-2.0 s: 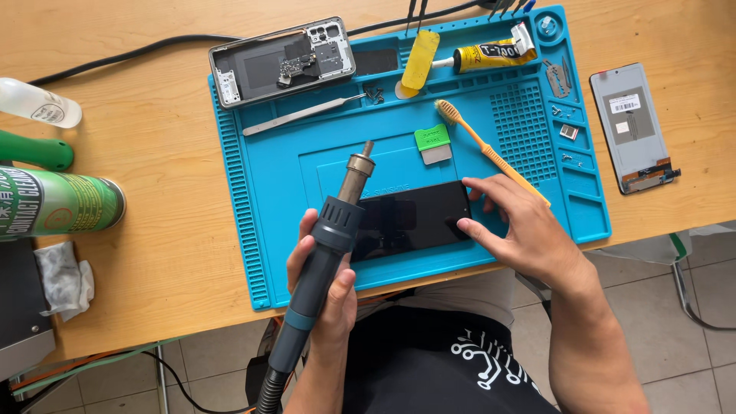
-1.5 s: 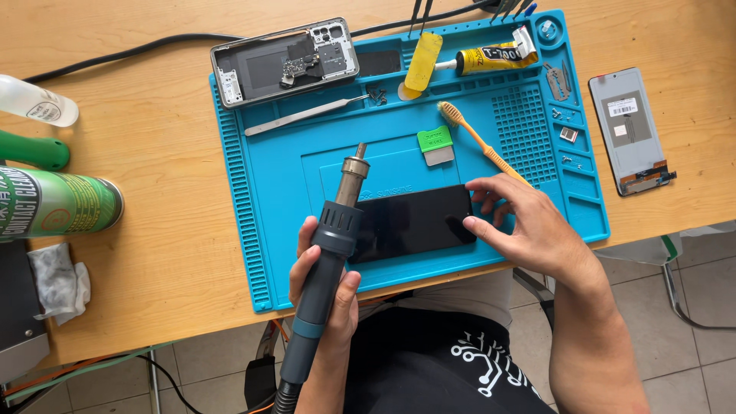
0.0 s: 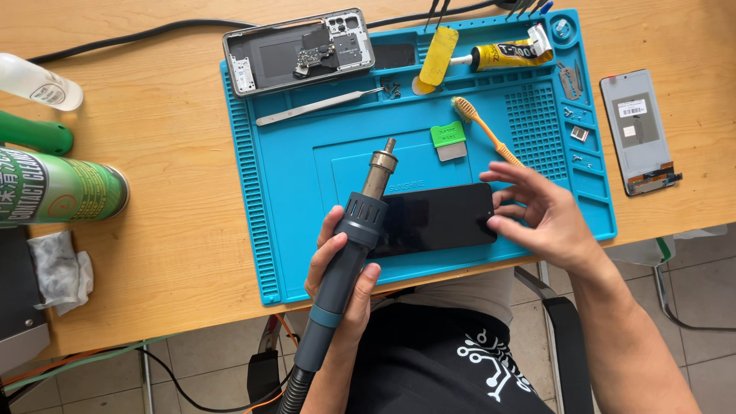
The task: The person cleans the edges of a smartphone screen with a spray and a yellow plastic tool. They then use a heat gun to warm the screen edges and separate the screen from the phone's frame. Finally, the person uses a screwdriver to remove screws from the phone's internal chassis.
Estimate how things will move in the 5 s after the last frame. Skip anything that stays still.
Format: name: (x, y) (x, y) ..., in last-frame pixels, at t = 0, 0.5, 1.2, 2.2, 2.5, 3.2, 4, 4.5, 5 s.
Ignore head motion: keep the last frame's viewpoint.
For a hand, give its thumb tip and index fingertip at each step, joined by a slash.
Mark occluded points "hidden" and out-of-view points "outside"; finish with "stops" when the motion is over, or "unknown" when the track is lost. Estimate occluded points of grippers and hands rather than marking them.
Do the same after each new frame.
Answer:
dark grey heat gun: (350, 251) (292, 277) (294, 346) (372, 123) (344, 132) (352, 209) (397, 222) (371, 229) (333, 234)
smartphone body frame: (434, 220) (427, 220) (427, 221) (428, 221) (428, 221) (429, 220) (456, 218) (437, 219) (430, 220)
black smartphone screen panel: (434, 220) (427, 220) (427, 221) (428, 221) (428, 221) (429, 220) (456, 218) (437, 219) (430, 220)
left hand: (371, 264)/(338, 240) (321, 288)/(268, 269) (329, 301)/(296, 298) (432, 129)/(409, 142) (401, 133)/(377, 149) (403, 208)/(376, 233) (451, 219)/(427, 245) (423, 224)/(400, 244) (390, 224)/(372, 237)
right hand: (492, 225)/(491, 165) (481, 248)/(476, 183) (479, 251)/(486, 186) stops

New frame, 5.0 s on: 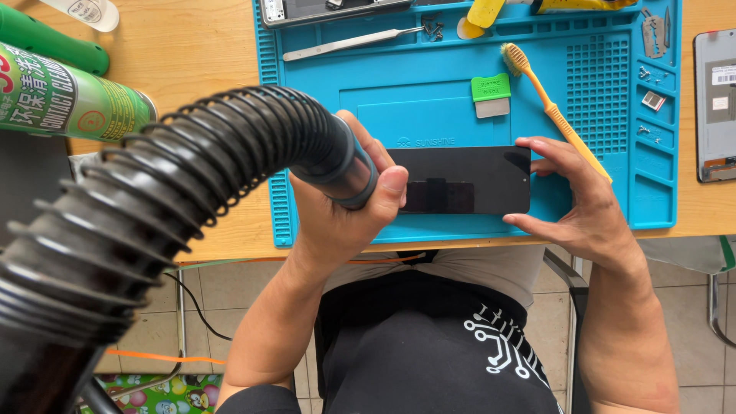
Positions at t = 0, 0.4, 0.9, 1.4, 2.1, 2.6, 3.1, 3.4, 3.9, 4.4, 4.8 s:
dark grey heat gun: (343, 170) (331, 118) (361, 46) (377, 46) (317, 73) (321, 148) (348, 176) (331, 171) (323, 61) (331, 47) (321, 64)
left hand: (406, 165)/(384, 180) (402, 118)/(383, 131) (432, 47)/(412, 62) (447, 51)/(423, 73) (382, 71)/(365, 84) (388, 142)/(364, 146) (414, 174)/(392, 178) (396, 167)/(372, 170) (390, 58)/(372, 76) (407, 49)/(384, 65) (389, 62)/(367, 73)
right hand: (507, 221)/(532, 144) (507, 221)/(532, 144) (508, 222)/(533, 145) (507, 220)/(533, 144) (509, 221)/(535, 142) (509, 221)/(538, 139) (509, 222)/(539, 139) (510, 222)/(539, 140) (510, 223)/(542, 139) (509, 227)/(534, 159) (512, 221)/(534, 152)

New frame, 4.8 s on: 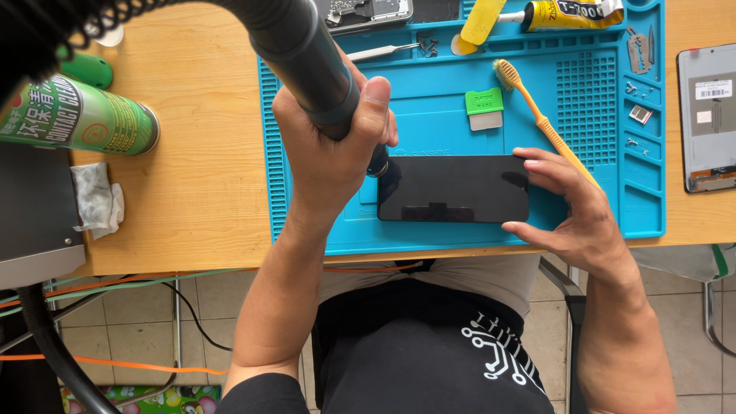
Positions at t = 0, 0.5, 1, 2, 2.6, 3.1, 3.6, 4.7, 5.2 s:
dark grey heat gun: (320, 83) (312, 107) (311, 115) (317, 96) (318, 132) (324, 56) (322, 137) (361, 50) (466, 44)
left hand: (384, 81)/(364, 91) (380, 98)/(360, 110) (379, 108)/(360, 121) (386, 88)/(363, 86) (386, 128)/(362, 129) (385, 51)/(365, 72) (391, 126)/(364, 131) (423, 40)/(399, 70) (524, 42)/(488, 53)
right hand: (506, 231)/(526, 163) (504, 228)/(523, 161) (503, 237)/(526, 174) (502, 230)/(525, 175) (502, 225)/(522, 169) (500, 233)/(526, 183) (502, 232)/(524, 171) (502, 230)/(524, 168) (499, 240)/(529, 179)

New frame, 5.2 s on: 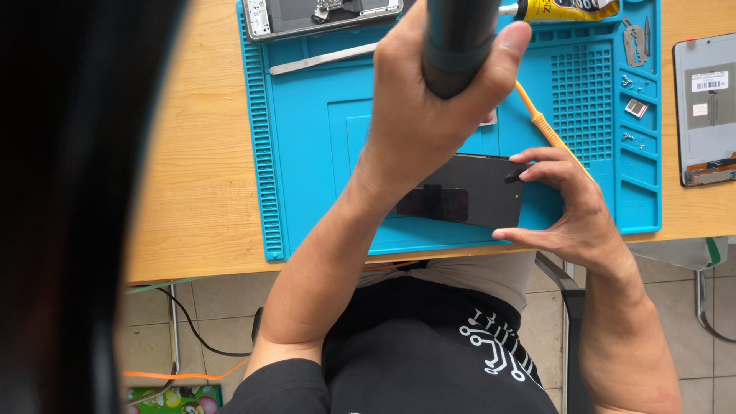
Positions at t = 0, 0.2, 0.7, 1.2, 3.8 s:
dark grey heat gun: (458, 44) (429, 44) (343, 52) (323, 125) hidden
smartphone body frame: (455, 191) (451, 189) (448, 187) (452, 186) (441, 187)
black smartphone screen panel: (455, 191) (451, 189) (448, 187) (452, 186) (441, 187)
left hand: (519, 41)/(481, 52) (489, 35)/(457, 49) (404, 40)/(377, 67) (390, 122)/(370, 143) (332, 215)/(293, 136)
right hand: (495, 240)/(525, 177) (496, 237)/(525, 176) (499, 235)/(526, 176) (502, 233)/(537, 169) (491, 239)/(524, 162)

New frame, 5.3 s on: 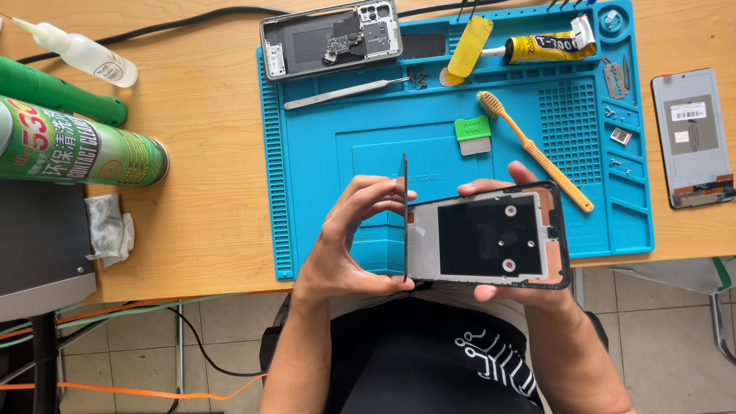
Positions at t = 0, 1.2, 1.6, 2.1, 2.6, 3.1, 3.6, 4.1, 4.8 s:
smartphone body frame: (488, 237) (327, 241) (341, 255) (331, 265) (343, 320) (356, 334) (369, 327) (492, 295) (503, 273)
black smartphone screen panel: (405, 219) hidden (259, 240) hidden hidden hidden hidden (464, 295) (450, 283)
left hand: (418, 286)/(403, 185) (360, 332)/(376, 210) (374, 342)/(390, 223) (385, 337)/(364, 218) (415, 376)/(361, 248) (437, 390)/(366, 267) (447, 356)/(378, 259) (469, 257)/(498, 302) (474, 284)/(485, 293)
right hand: (482, 296)/(511, 169) (438, 263)/(429, 239) (438, 269)/(434, 241) (429, 335)/(448, 239) (456, 362)/(465, 267) (470, 375)/(470, 274) (457, 345)/(458, 253) (537, 299)/(464, 201) (518, 294)/(479, 199)

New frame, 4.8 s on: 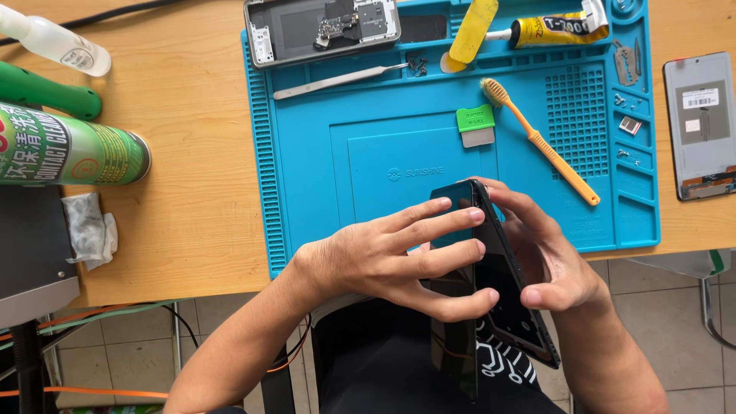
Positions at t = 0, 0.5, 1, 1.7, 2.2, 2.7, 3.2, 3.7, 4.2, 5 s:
smartphone body frame: (511, 276) (529, 295) (491, 309) (491, 301) (485, 312) (488, 318) (496, 320) (498, 321) (487, 323) (485, 343)
black smartphone screen panel: (454, 287) (450, 302) (441, 313) (318, 194) (342, 164) (349, 163) (218, 119) (193, 115) (209, 121) (209, 121)
left hand: (479, 287)/(493, 300) (465, 295)/(483, 323) (446, 267)/(455, 244) (383, 226)/(374, 211) (368, 190)/(369, 185) (375, 193)/(377, 188) (249, 146)/(211, 110) (202, 123)/(170, 99) (309, 176)/(315, 159) (451, 275)/(462, 252)
right hand: (527, 299)/(484, 196) (549, 301)/(481, 210) (508, 334)/(477, 220) (528, 283)/(463, 220) (525, 287)/(445, 244) (532, 299)/(470, 224) (533, 307)/(478, 224) (522, 293)/(492, 226) (510, 295)/(466, 219) (495, 302)/(451, 255)

